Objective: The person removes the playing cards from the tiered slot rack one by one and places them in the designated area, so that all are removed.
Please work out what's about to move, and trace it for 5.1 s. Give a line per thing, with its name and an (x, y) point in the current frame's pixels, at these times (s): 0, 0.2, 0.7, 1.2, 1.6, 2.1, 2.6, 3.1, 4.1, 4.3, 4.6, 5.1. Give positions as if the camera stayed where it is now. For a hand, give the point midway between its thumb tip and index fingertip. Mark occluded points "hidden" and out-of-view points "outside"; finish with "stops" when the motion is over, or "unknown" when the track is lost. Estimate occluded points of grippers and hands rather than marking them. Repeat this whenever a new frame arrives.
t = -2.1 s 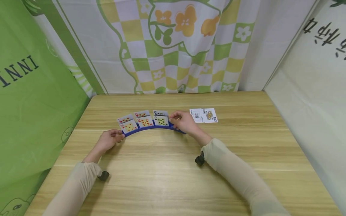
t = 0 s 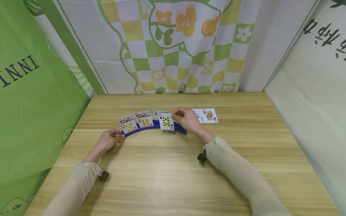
ten of spades card: (166, 121) (168, 122) (174, 120) (180, 118) (185, 115) (192, 112) (198, 110) (204, 108) (214, 108) (216, 109) (219, 110) (221, 112)
right hand: (174, 115) (176, 115) (181, 112) (187, 110) (193, 106) (200, 103) (206, 101) (212, 100) (222, 100) (223, 100) (226, 101) (227, 103)

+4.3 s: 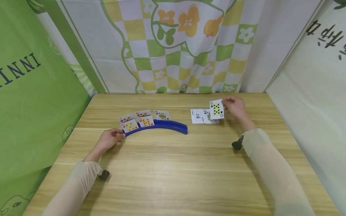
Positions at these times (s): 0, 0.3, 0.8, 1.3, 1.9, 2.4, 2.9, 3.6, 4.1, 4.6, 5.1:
ten of spades card: (217, 109) (220, 111) (222, 113) (223, 115) stops
right hand: (224, 101) (227, 102) (228, 104) (230, 108) (232, 109) (229, 108) (224, 107) (215, 109) (207, 110) (203, 111) (197, 111)

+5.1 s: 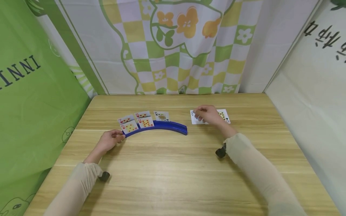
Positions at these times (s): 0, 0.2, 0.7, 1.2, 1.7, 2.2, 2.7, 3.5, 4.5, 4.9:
king of spades card: (162, 116) (162, 116) (162, 116) (162, 116) (162, 116) (162, 116) (162, 116) (163, 116) (173, 114) (178, 113)
right hand: (196, 112) (194, 112) (189, 113) (184, 115) (179, 115) (175, 114) (171, 113) (171, 113) (181, 106) (185, 105)

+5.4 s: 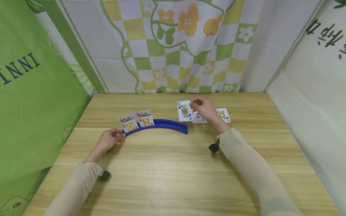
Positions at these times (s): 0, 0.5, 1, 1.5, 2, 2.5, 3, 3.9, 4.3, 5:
king of spades card: (185, 111) (191, 109) (198, 108) (205, 107) (214, 107) (220, 108) (226, 108) (233, 112) (234, 115) (234, 116)
right hand: (192, 103) (198, 102) (206, 100) (213, 100) (222, 100) (228, 101) (233, 101) (240, 104) (242, 107) (243, 109)

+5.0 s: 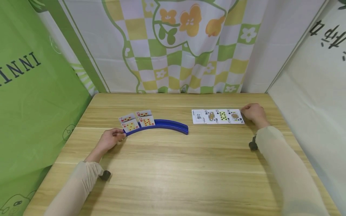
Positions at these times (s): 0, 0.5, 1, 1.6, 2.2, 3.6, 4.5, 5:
right hand: (244, 110) (242, 109) (237, 107) (229, 105) (219, 105) (201, 107) (191, 109) (184, 111)

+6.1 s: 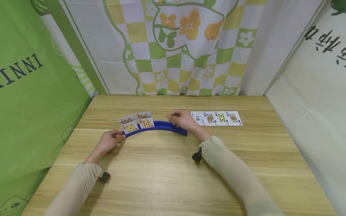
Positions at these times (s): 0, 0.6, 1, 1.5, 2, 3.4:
ten of hearts card: (146, 123) (146, 123) (146, 123) (146, 123) (146, 123) (156, 121)
right hand: (170, 117) (165, 118) (161, 119) (158, 119) (155, 119) (163, 113)

